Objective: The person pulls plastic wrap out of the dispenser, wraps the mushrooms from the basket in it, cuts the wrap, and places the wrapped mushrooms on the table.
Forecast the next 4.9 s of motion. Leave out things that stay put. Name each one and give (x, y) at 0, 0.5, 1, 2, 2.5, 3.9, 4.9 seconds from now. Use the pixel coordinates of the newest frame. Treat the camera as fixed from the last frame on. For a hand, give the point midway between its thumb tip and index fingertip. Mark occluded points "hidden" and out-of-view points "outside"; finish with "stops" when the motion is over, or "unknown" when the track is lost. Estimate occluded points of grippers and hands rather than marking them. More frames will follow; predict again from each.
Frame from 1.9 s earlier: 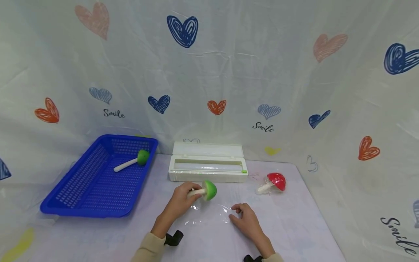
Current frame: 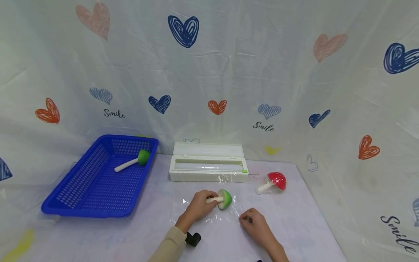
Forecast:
clear plastic wrap sheet: (215, 211) (216, 206) (215, 199) (207, 201) (203, 203) (205, 199) (208, 197)
left hand: (215, 201) (216, 204) (215, 203) (185, 215) (170, 233) (180, 193) (194, 202)
right hand: (238, 224) (240, 208) (227, 192) (222, 195) (220, 196) stops

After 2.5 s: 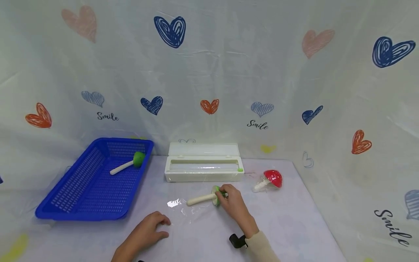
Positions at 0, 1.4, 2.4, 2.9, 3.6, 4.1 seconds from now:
green-capped toy mushroom: (209, 197) (208, 196) (208, 196) (210, 193) (209, 190) (209, 183)
clear plastic wrap sheet: (198, 203) (201, 199) (203, 197) (204, 194) (204, 190) (205, 185)
left hand: (166, 234) (175, 194) (190, 202) (191, 200) (189, 193) (192, 187)
right hand: (215, 195) (213, 194) (213, 194) (210, 197) (215, 194) (214, 186)

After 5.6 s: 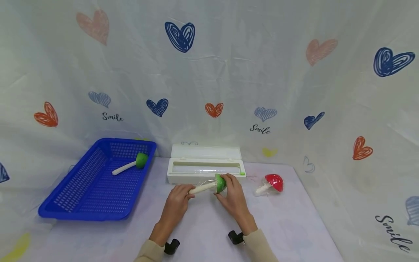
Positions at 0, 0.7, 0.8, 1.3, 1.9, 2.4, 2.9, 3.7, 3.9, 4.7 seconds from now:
green-capped toy mushroom: (213, 185) (214, 184) (214, 184) (215, 186) (216, 191) (216, 195) (215, 196) (212, 193) (211, 190) (210, 190)
left hand: (192, 194) (193, 192) (193, 192) (192, 194) (193, 199) (192, 204) (191, 204) (190, 198) (190, 196) (197, 187)
right hand: (216, 187) (218, 185) (218, 185) (220, 187) (221, 195) (222, 201) (221, 201) (217, 193) (216, 191) (234, 172)

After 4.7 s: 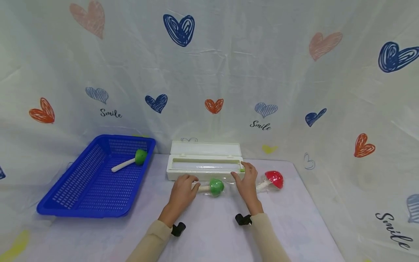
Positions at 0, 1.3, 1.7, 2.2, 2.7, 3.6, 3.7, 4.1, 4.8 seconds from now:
small green cutter slider: (242, 170) (243, 172) (243, 171) (241, 171) (232, 170) (217, 169) (215, 169) (209, 169) (197, 169)
left hand: (197, 185) (240, 170) (240, 172) (236, 172) (229, 172) (213, 172) (210, 172) (206, 171) (193, 171)

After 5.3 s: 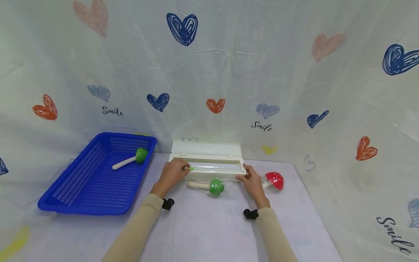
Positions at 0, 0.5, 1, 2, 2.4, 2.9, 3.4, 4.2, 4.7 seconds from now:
green-capped toy mushroom: (209, 186) (209, 186) (209, 186) (209, 186) (209, 185) (210, 189) (208, 199) (209, 195) (208, 194)
clear plastic wrap sheet: (209, 185) (209, 185) (209, 185) (214, 187) (208, 185) (209, 190) (207, 199) (208, 195) (208, 195)
small green cutter slider: (191, 168) (180, 168) (176, 168) (171, 168) stops
left hand: (188, 171) (176, 170) (171, 169) (164, 168) (190, 186) (195, 195) (192, 201) (188, 199) (186, 196)
right hand: (238, 171) (238, 171) (238, 172) (232, 177) (215, 189) (215, 190) (215, 196) (219, 193) (218, 192)

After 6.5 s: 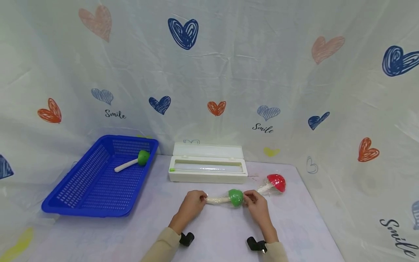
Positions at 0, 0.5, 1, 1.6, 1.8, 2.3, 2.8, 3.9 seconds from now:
green-capped toy mushroom: (228, 199) (255, 203) (273, 204) (280, 200) stops
clear plastic wrap sheet: (226, 199) (253, 204) (271, 204) (277, 201) stops
left hand: (204, 202) (230, 206) (249, 209) (256, 210) (251, 207) (227, 187) (206, 174) (192, 173)
right hand: (242, 198) (270, 202) (289, 201) (296, 201) (296, 199) (287, 181) (249, 171) (225, 174)

